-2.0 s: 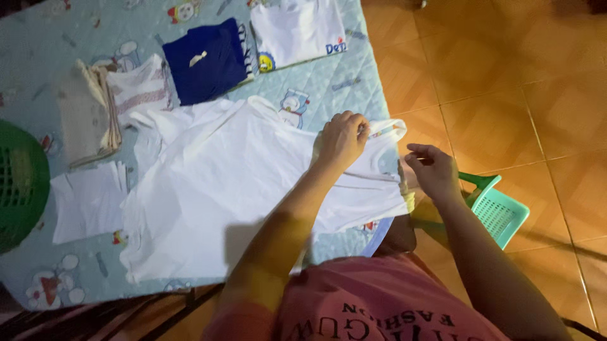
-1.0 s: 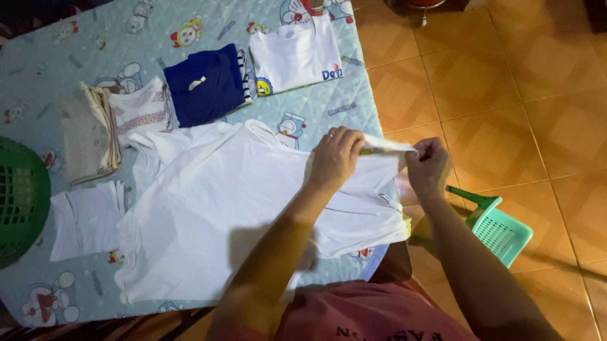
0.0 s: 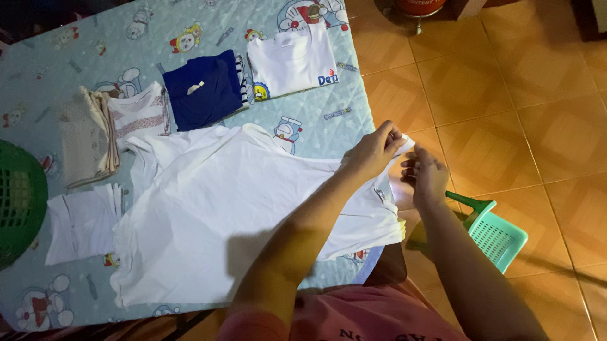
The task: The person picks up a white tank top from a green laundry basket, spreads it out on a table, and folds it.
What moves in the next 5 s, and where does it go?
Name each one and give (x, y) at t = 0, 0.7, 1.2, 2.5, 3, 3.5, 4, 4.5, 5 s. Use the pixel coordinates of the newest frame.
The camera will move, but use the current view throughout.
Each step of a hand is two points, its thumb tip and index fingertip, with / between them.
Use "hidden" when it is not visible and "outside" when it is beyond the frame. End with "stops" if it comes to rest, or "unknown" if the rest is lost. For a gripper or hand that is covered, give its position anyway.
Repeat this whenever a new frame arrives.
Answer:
white tank top: (235, 208) (231, 206) (243, 203) (233, 195) stops
left hand: (404, 140)/(396, 138) (347, 163)/(337, 159) (260, 128)/(244, 124) (380, 228)/(378, 216) (412, 231)/(407, 213) (415, 228)/(404, 216) (414, 222)/(411, 209) (408, 225)/(418, 210) (402, 225)/(400, 211)
right hand: (417, 147)/(409, 155) (419, 148)/(420, 150) (420, 151)/(421, 149) (408, 215)/(396, 216) (421, 227)/(420, 222) (422, 230)/(424, 227) (414, 234)/(408, 217) (416, 230)/(415, 218) (424, 220)/(419, 225)

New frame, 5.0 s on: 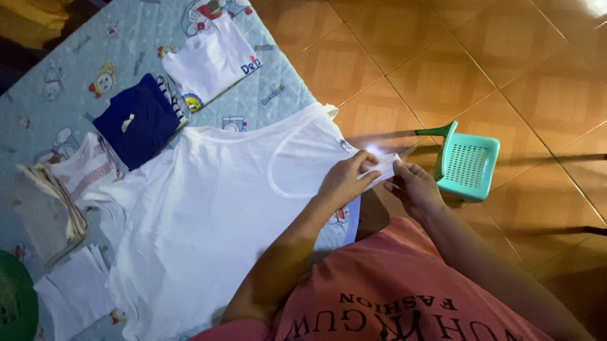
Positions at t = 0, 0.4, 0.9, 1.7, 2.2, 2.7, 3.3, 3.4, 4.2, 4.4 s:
white tank top: (216, 214) (219, 211) (224, 211) (214, 229) (210, 228) (214, 228) (211, 234) (211, 234) (217, 229) (209, 240)
left hand: (379, 173)/(373, 161) (322, 191)/(316, 182) (292, 184)/(290, 178) (291, 255)/(287, 233) (289, 268)/(282, 242) (276, 276)/(278, 249) (241, 287)/(249, 275) (240, 285)/(248, 278) (280, 296)/(274, 281) (265, 302)/(259, 292)
right hand: (399, 161)/(396, 167) (401, 153)/(396, 161) (396, 149)/(399, 152) (314, 219)/(299, 212) (301, 218)/(301, 206) (303, 215)/(302, 205) (302, 216)/(301, 206) (303, 214)/(303, 205) (303, 215)/(298, 206) (294, 248)/(285, 248)

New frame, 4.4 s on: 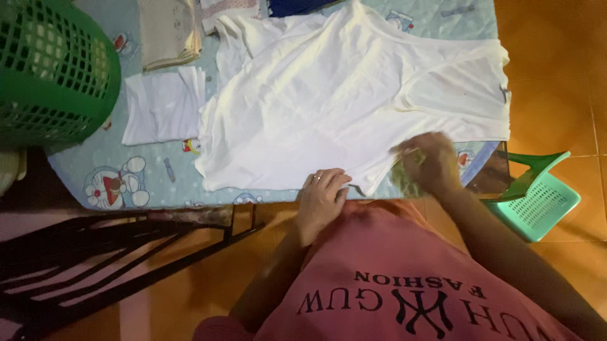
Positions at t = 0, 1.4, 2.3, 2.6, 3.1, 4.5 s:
white tank top: (337, 102) (327, 105) (320, 94) (313, 91) (305, 96) (304, 104)
left hand: (347, 189)/(348, 178) (300, 194)/(303, 191) (223, 171)/(203, 157) (196, 171)/(169, 168) (198, 171)/(180, 171) (209, 181)/(197, 173)
right hand: (406, 158)/(399, 152) (337, 193)/(333, 173) (271, 182)/(261, 149) (272, 181)/(263, 146) (267, 180)/(258, 147) (359, 187)/(381, 188)

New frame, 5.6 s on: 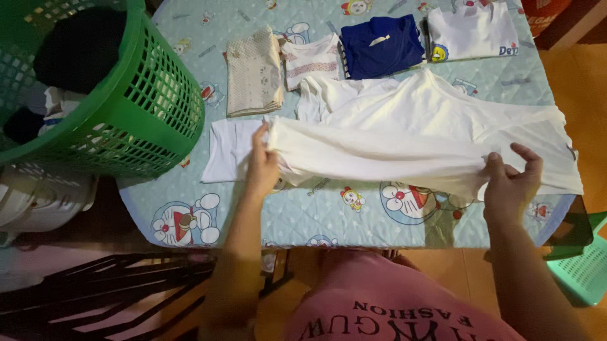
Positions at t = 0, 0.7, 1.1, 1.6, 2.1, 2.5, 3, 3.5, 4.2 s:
white tank top: (403, 137) (400, 133) (402, 138) (395, 198) (398, 182) (413, 188) (418, 207) (408, 189) (388, 167)
left hand: (274, 152)/(264, 123) (257, 149)/(261, 122) (257, 165)/(257, 157) (264, 188)/(270, 188) (269, 160)/(267, 157) (331, 182)/(327, 173) (332, 206)/(326, 198) (291, 171)/(280, 176) (280, 113)/(279, 115)
right hand: (494, 159)/(510, 153) (490, 168)/(490, 155) (505, 179)/(504, 176) (484, 203)/(483, 207) (483, 142)/(482, 145) (434, 169)/(449, 144) (459, 203)/(455, 200) (475, 152)/(482, 148) (468, 124)/(476, 124)

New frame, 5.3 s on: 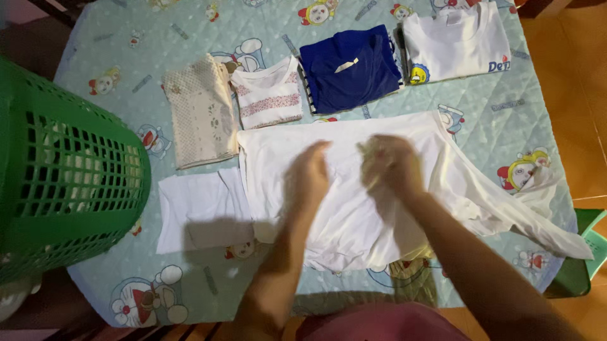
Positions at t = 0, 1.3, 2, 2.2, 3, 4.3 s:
white tank top: (370, 189) (370, 189) (375, 184) (383, 185) (391, 185) (427, 189)
left hand: (320, 159)/(325, 143) (363, 165)/(357, 135) (457, 159)/(451, 133) (470, 157)/(462, 129) (473, 155)/(470, 125) (604, 196)/(597, 163)
right hand: (380, 155)/(375, 139) (400, 192)/(427, 161) (525, 216)/(527, 192) (551, 227)/(557, 205) (598, 242)/(594, 230) outside

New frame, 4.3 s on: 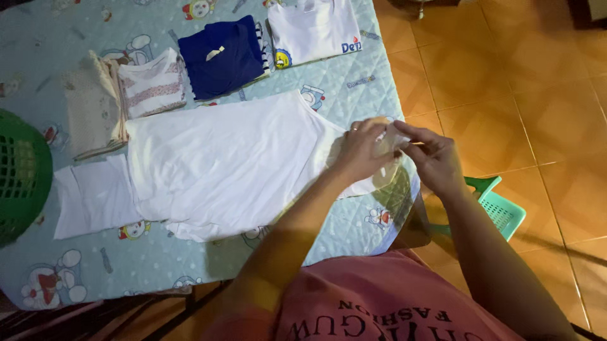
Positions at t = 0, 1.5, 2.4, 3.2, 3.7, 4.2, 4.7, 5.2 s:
white tank top: (256, 163) (269, 161) (270, 169) (262, 164) (262, 164) (262, 164) (256, 167) (251, 176)
left hand: (396, 154)/(388, 125) (399, 126)/(402, 106) (293, 92)/(291, 90) (298, 144)/(296, 129) (226, 224)/(230, 219) (151, 250)/(148, 246) (164, 237)/(156, 239) (137, 238)/(137, 233)
right hand: (407, 145)/(401, 124) (426, 193)/(436, 184) (424, 138)/(413, 146) (394, 154)/(425, 129) (294, 218)/(279, 193) (282, 243)/(281, 236) (300, 220)/(291, 220) (280, 215)/(281, 220)

